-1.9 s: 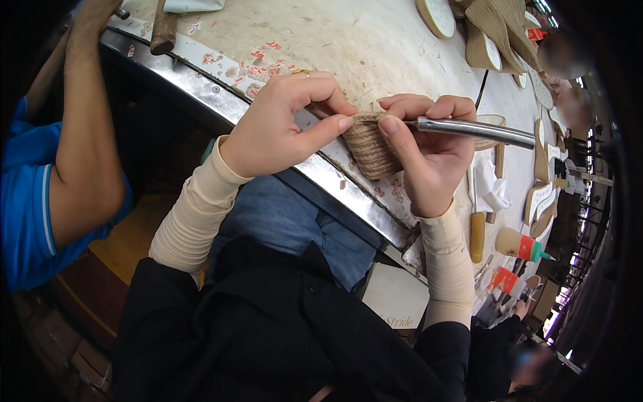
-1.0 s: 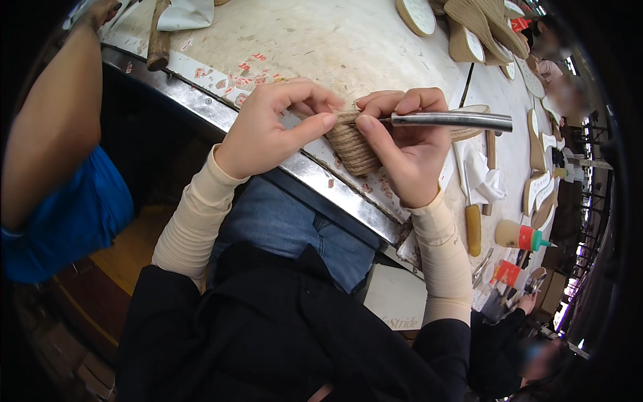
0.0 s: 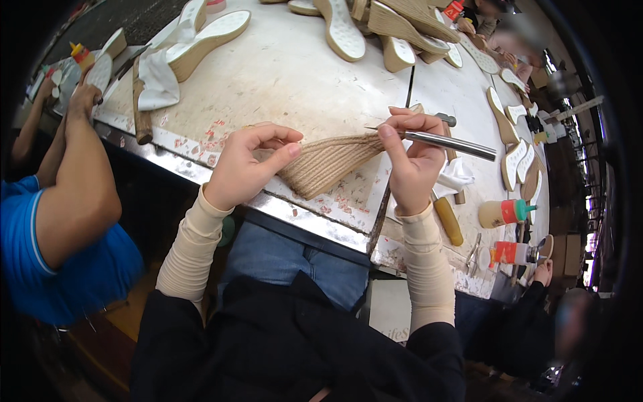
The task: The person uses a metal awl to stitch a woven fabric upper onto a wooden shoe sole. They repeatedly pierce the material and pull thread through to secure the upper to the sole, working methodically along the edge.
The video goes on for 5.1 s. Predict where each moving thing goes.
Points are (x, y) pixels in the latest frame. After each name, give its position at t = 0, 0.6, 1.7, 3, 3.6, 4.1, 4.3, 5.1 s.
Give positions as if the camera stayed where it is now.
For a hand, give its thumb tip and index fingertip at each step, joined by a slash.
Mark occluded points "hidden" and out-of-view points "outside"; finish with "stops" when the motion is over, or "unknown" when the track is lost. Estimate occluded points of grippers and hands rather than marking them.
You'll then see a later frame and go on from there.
metal-handled awl: (442, 142) (438, 156) (421, 146) (419, 142) (419, 144) (420, 145) (419, 138) (425, 149)
left hand: (293, 149)/(297, 138) (338, 139)/(338, 135) (345, 143)/(347, 142) (343, 146)/(349, 140) (340, 143)/(345, 141) (345, 142)/(345, 144) stops
right hand: (380, 128)/(404, 119) (382, 146)/(405, 138) (360, 148)/(373, 144) (357, 148)/(370, 139) (359, 148)/(373, 143) (358, 147)/(372, 140) (357, 145)/(376, 132) (365, 147)/(385, 138)

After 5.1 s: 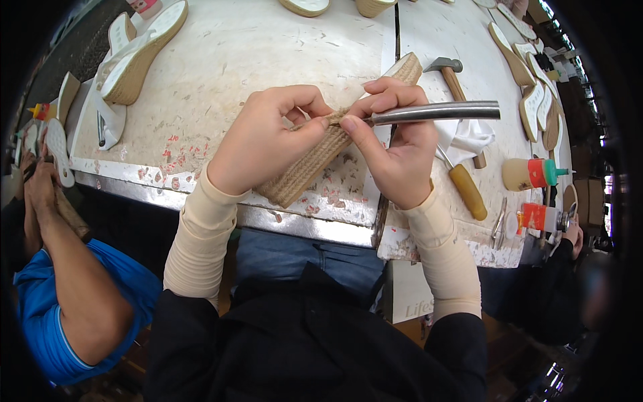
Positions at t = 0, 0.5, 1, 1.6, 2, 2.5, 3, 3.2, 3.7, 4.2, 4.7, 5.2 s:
metal-handled awl: (428, 113) (434, 116) (436, 110) (433, 108) (441, 85) (430, 97) (435, 95) (435, 99) (437, 96) (439, 100) (440, 102) (441, 154)
left hand: (325, 123)/(322, 123) (331, 120)/(331, 117) (326, 120)/(328, 112) (341, 130)/(336, 115) (338, 127)/(337, 117) (342, 132)/(338, 118) (342, 131)/(337, 118) (342, 129)/(337, 118) (343, 130)/(337, 108) (341, 127)/(337, 113) (340, 122)/(338, 112) (335, 109)/(340, 109)
right hand: (348, 122)/(371, 106) (353, 125)/(375, 111) (361, 122)/(384, 105) (354, 121)/(371, 113) (354, 115)/(376, 90) (354, 118)/(374, 97) (357, 118)/(379, 97) (355, 117)/(374, 96) (359, 117)/(380, 96) (358, 117)/(382, 98) (358, 117)/(380, 96) (352, 125)/(376, 125)

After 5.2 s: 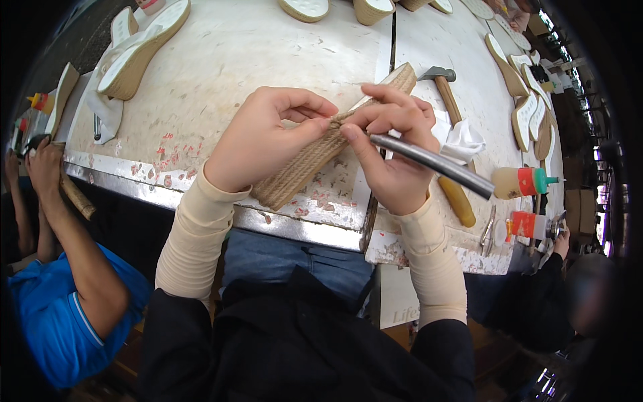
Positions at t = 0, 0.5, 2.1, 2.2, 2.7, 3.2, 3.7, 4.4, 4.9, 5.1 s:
metal-handled awl: (430, 160) (413, 192) (431, 117) (430, 103) (440, 105) (430, 102) (441, 106) (454, 109) (445, 120) (441, 123)
left hand: (328, 113)/(333, 114) (327, 124)/(330, 106) (335, 117)/(325, 113) (333, 116)/(323, 107) (334, 128)/(322, 117) (334, 130)/(326, 115) (333, 130)/(330, 114) (332, 133)/(334, 114) stops
right hand: (344, 129)/(367, 130) (340, 138)/(360, 148) (344, 116)/(367, 99) (341, 110)/(367, 90) (355, 108)/(385, 91) (344, 102)/(367, 91) (355, 108)/(382, 93) (369, 101)/(398, 89) (362, 125)/(385, 108) (359, 128)/(383, 113)

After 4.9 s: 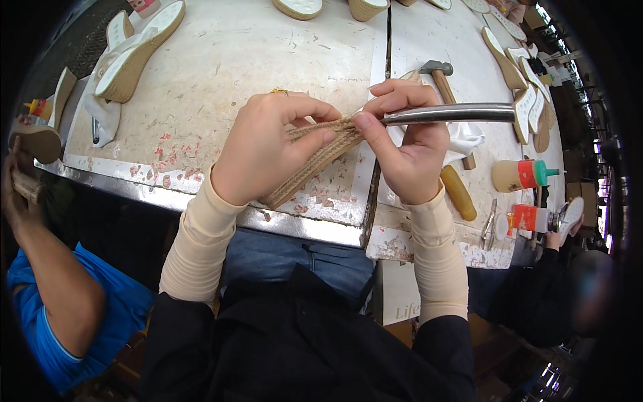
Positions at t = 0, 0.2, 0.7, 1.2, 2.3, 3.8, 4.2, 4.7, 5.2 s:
metal-handled awl: (442, 113) (438, 116) (435, 111) (438, 107) (436, 126) (453, 120) (445, 124) (438, 130) (439, 136)
left hand: (332, 134)/(331, 120) (330, 133)/(331, 122) (333, 133)/(332, 122) (335, 130)/(333, 115) (331, 131)/(335, 99) (334, 139)/(336, 117) (342, 139)/(337, 124) stops
right hand: (358, 120)/(381, 102) (356, 123)/(379, 107) (353, 119)/(376, 103) (355, 118)/(381, 103) (354, 122)/(377, 116) (368, 125)/(397, 111) (363, 126)/(392, 117) (360, 129)/(383, 124) (362, 128)/(389, 125)

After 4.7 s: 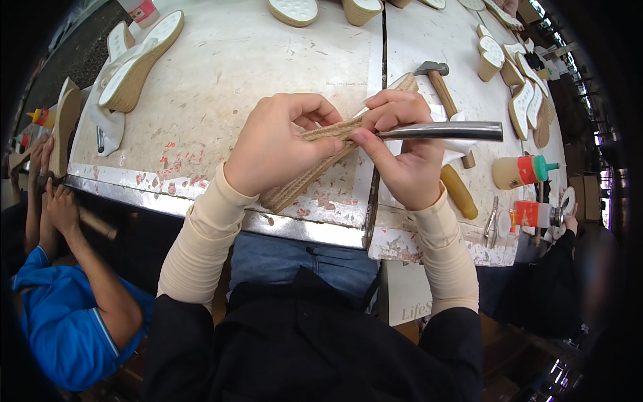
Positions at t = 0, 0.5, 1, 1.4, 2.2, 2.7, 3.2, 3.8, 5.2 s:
jute-wrapped wedge sole: (337, 141) (337, 140) (340, 139) (342, 139) (342, 139) (341, 138) (343, 135) (346, 135) (353, 132)
metal-handled awl: (434, 130) (435, 136) (445, 129) (439, 135) (438, 128) (457, 128) (462, 114) (452, 102) (456, 99)
left hand: (340, 142)/(334, 129) (339, 144)/(334, 130) (342, 143)/(333, 127) (346, 146)/(338, 125) (346, 146)/(338, 128) (344, 143)/(339, 119) (349, 144)/(343, 122) (349, 141)/(343, 121) (364, 143)/(363, 117)
right hand: (358, 132)/(380, 127) (360, 132)/(386, 128) (368, 137)/(396, 128) (360, 137)/(387, 130) (363, 132)/(386, 123) (379, 126)/(406, 114) (390, 116)/(412, 101) (375, 116)/(391, 101) (385, 111)/(406, 98)

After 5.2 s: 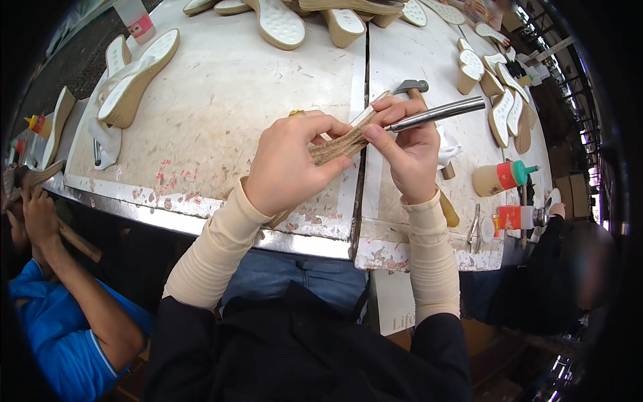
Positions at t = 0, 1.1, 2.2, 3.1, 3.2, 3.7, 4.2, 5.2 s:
jute-wrapped wedge sole: (336, 151) (335, 152) (330, 160) (310, 166) (310, 166) (320, 163) (323, 164) (312, 167)
metal-handled awl: (431, 115) (431, 110) (456, 116) (464, 121) (461, 124) (406, 143) (407, 143) (459, 124)
left hand: (347, 160)/(346, 136) (343, 157)/(344, 135) (329, 137)/(343, 135) (240, 192)/(236, 147) (263, 186)/(263, 141) (307, 144)/(313, 137) (318, 149)/(316, 141) (282, 235)/(238, 141)
right hand: (365, 130)/(384, 117) (360, 128)/(377, 112) (426, 108)/(439, 104) (426, 100)/(438, 102) (416, 107)/(430, 107) (337, 147)/(355, 141) (340, 146)/(358, 142) (433, 107)/(439, 104)

